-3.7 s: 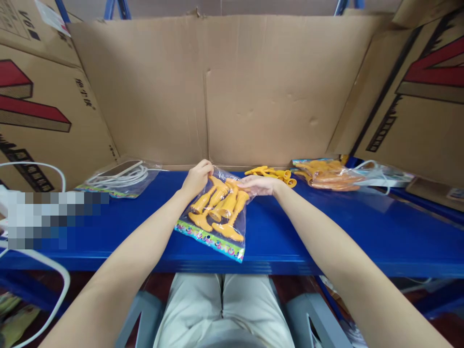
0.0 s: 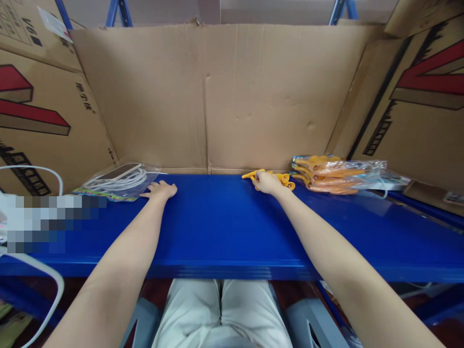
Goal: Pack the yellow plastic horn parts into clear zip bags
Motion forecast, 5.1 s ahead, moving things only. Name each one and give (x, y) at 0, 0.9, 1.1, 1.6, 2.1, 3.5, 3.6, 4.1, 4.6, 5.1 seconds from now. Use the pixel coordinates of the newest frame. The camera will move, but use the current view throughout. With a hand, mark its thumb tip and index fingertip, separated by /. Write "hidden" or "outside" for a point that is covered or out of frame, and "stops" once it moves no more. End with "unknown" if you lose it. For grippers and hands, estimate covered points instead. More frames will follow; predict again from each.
clear zip bag with colorful header: (126, 186) (162, 185) (170, 185) (191, 186) (197, 189) (199, 183) (199, 182) (195, 183) stops
yellow plastic horn part: (254, 179) (254, 179) (254, 179) (254, 179) (254, 179) (250, 186) (250, 186) (237, 182) (231, 193) (235, 191)
left hand: (174, 184)/(161, 181) (201, 189)/(192, 188) (204, 188)/(196, 191) (213, 191)/(199, 201) (213, 192)/(210, 194) (194, 187)/(197, 186) (196, 184)/(195, 187) (193, 187)/(193, 190) (206, 185)/(202, 185) (216, 193)/(209, 188)
right hand: (253, 180)/(254, 181) (254, 187)/(249, 182) (253, 186)/(249, 182) (254, 186)/(250, 181) (253, 187)/(250, 182) (253, 191)/(255, 187) (254, 190)/(255, 189) (245, 184)/(244, 181) (241, 195)/(239, 191) (243, 191)/(241, 188)

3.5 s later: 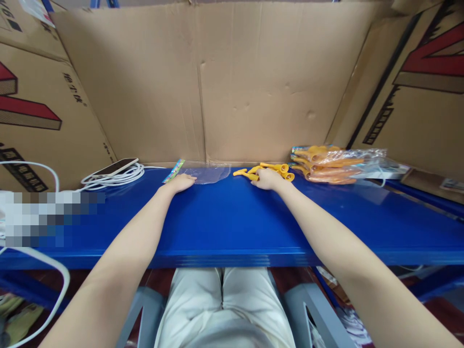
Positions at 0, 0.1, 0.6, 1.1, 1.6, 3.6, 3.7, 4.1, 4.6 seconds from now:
clear zip bag with colorful header: (197, 175) (197, 174) (194, 176) (193, 178) (192, 177) (229, 184) stops
yellow plastic horn part: (248, 175) (248, 175) (235, 170) (230, 182) (233, 180) (217, 184) stops
left hand: (192, 180)/(196, 179) (195, 178)/(194, 181) (191, 180)/(192, 184) (205, 177)/(201, 178) (215, 185)/(208, 181) (199, 174)/(201, 180) unknown
right hand: (252, 182)/(254, 179) (253, 182)/(254, 180) (244, 176)/(243, 173) (240, 187)/(238, 183) (242, 183)/(240, 180) (228, 190)/(225, 184) stops

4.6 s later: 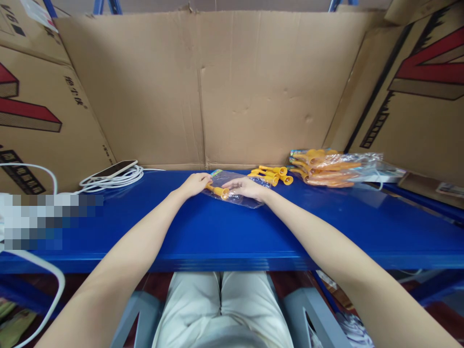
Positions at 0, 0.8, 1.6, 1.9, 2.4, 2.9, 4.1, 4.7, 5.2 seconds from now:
clear zip bag with colorful header: (229, 189) (212, 181) (205, 181) (206, 182) (226, 189) (227, 190) (207, 185) stops
yellow plastic horn part: (217, 190) (201, 186) (195, 185) (197, 186) (215, 193) (216, 193) (195, 191) stops
yellow plastic horn part: (268, 179) hidden (252, 168) (239, 180) (228, 182) (224, 181) (204, 179) stops
yellow plastic horn part: hidden hidden hidden hidden (269, 174) (269, 174) (268, 172) (254, 177) (250, 180)
left hand: (210, 177)/(214, 180) (191, 176)/(192, 177) (186, 180)/(186, 177) (189, 181)/(189, 178) (209, 185)/(211, 182) (209, 184)/(214, 182) (186, 183)/(187, 185) (198, 177)/(200, 178) (198, 177)/(200, 177)
right hand: (228, 194)/(221, 188) (248, 174)/(244, 176) (257, 174)/(255, 172) (244, 184)/(242, 181) (232, 189)/(231, 186) (231, 187)/(230, 181) (270, 177)/(271, 173) (256, 173)/(252, 176) (254, 182)/(248, 176)

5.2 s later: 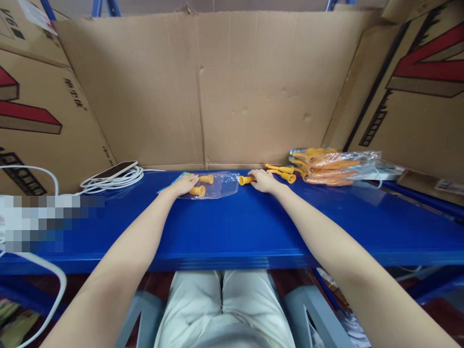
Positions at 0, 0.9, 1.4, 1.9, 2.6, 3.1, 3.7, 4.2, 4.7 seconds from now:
clear zip bag with colorful header: (204, 185) (207, 185) (218, 192) (218, 192) (216, 186) (217, 186) (214, 184) (210, 183) (210, 183)
yellow plastic horn part: (195, 190) (195, 190) (207, 197) (206, 196) (204, 193) stops
yellow plastic horn part: (204, 179) (204, 179) (215, 183) (215, 186) (209, 182) stops
yellow plastic horn part: (249, 180) (237, 184) (234, 182) (235, 181) (217, 181) (213, 179) stops
yellow plastic horn part: (286, 176) (286, 176) (286, 176) (286, 176) (286, 176) (286, 176) (286, 176) (279, 174) (277, 173)
left hand: (198, 177)/(199, 177) (201, 179)/(201, 178) (214, 185)/(213, 185) (213, 183)/(212, 185) (198, 168)/(200, 172) (206, 176)/(205, 172) (205, 177)/(204, 174) stops
right hand: (253, 182)/(248, 176) (246, 186)/(244, 185) (243, 187)/(241, 185) (244, 185)/(242, 183) (230, 187)/(227, 182) (231, 191)/(221, 183) (276, 173)/(278, 165) unknown

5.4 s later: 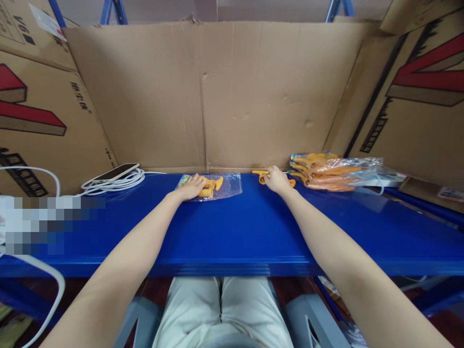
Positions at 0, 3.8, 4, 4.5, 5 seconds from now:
yellow plastic horn part: (286, 182) (271, 184) (270, 184) (254, 179) (237, 183)
left hand: (204, 180)/(202, 177) (194, 178)/(192, 174) (195, 178)/(192, 174) (197, 177)/(199, 175) unknown
right hand: (265, 175)/(262, 173) (276, 172)/(275, 177) (272, 183)/(267, 178) (261, 181)/(256, 179) (245, 186)/(239, 184)

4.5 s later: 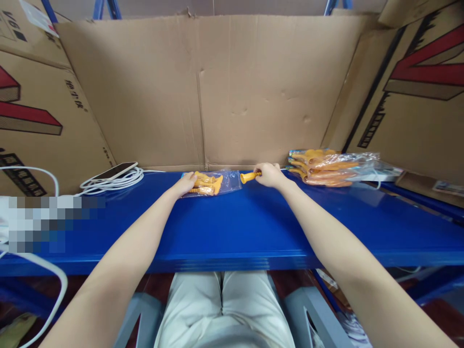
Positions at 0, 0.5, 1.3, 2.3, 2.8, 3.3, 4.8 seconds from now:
yellow plastic horn part: (253, 176) (236, 180) (227, 188) (227, 186) (222, 188) stops
right hand: (260, 177)/(255, 176) (244, 182)/(238, 181) (234, 182)/(233, 178) (235, 181)/(235, 181) (228, 187)/(229, 185) (229, 187)/(230, 182) (232, 186)/(233, 187)

